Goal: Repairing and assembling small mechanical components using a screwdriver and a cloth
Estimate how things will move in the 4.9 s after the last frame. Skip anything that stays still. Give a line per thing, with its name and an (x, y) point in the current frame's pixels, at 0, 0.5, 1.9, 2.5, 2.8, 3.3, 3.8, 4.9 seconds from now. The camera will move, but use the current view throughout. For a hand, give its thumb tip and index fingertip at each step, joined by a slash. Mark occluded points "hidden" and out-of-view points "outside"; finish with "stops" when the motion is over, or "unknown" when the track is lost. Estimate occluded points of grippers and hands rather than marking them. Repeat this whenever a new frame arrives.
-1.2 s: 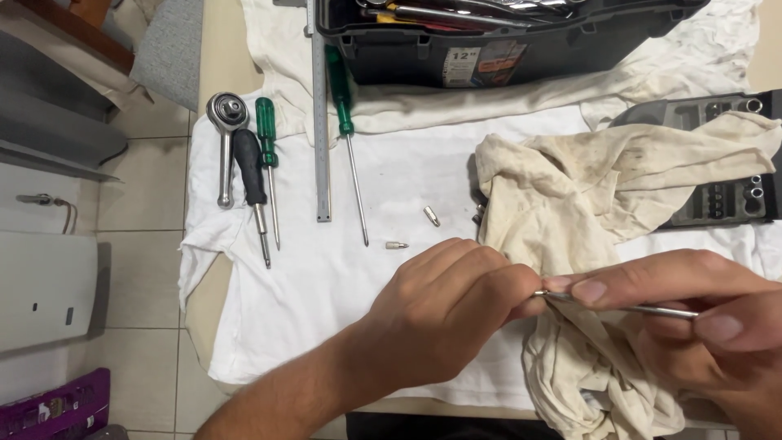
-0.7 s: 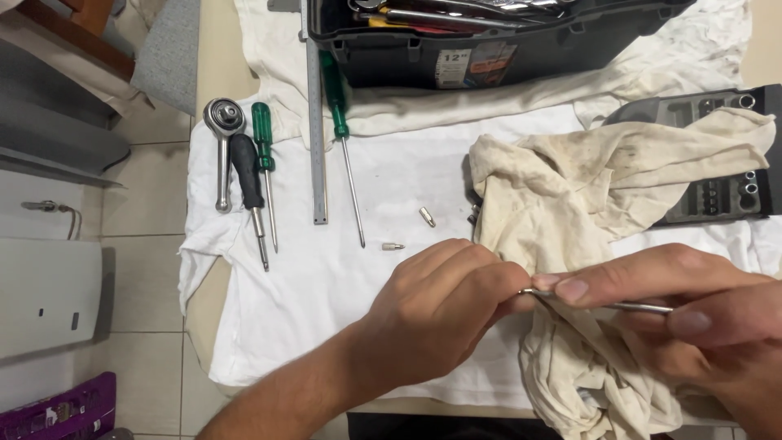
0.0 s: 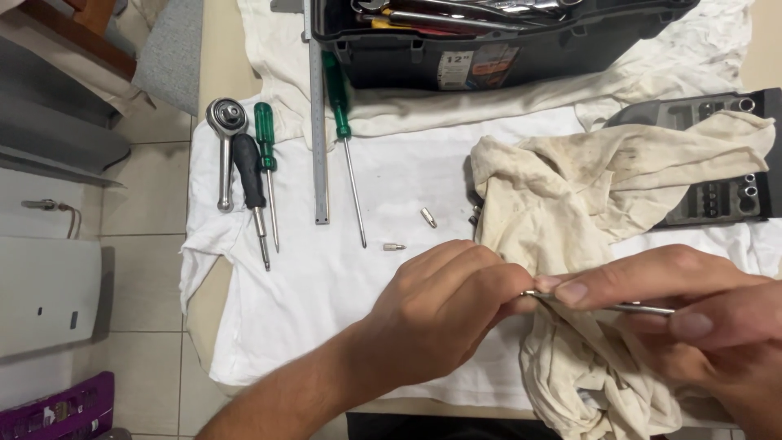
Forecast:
orange and black screwdriver: (660, 310) (726, 229) (431, 174) stops
stained cream cloth: (574, 251) (569, 246) (581, 267) (583, 270) (587, 270) (583, 277) (584, 277) (579, 281)
black perforated tube with metal tip: (523, 295) (519, 279) (533, 254) (533, 256) (535, 254) (530, 252) (528, 258) (442, 261)
left hand: (530, 305)/(526, 287) (523, 290)/(511, 278) (538, 256)/(518, 258) (539, 269)/(519, 260) (541, 266)/(516, 258) (537, 264)/(512, 253) (545, 276)/(511, 264) (460, 280)/(441, 248)
right hand: (640, 337)/(627, 335) (714, 251)/(639, 238) (548, 256)/(557, 231) (558, 226)/(565, 213) (556, 247)/(565, 224) (557, 233)/(562, 215) (550, 268)/(564, 221) (546, 242)/(546, 228)

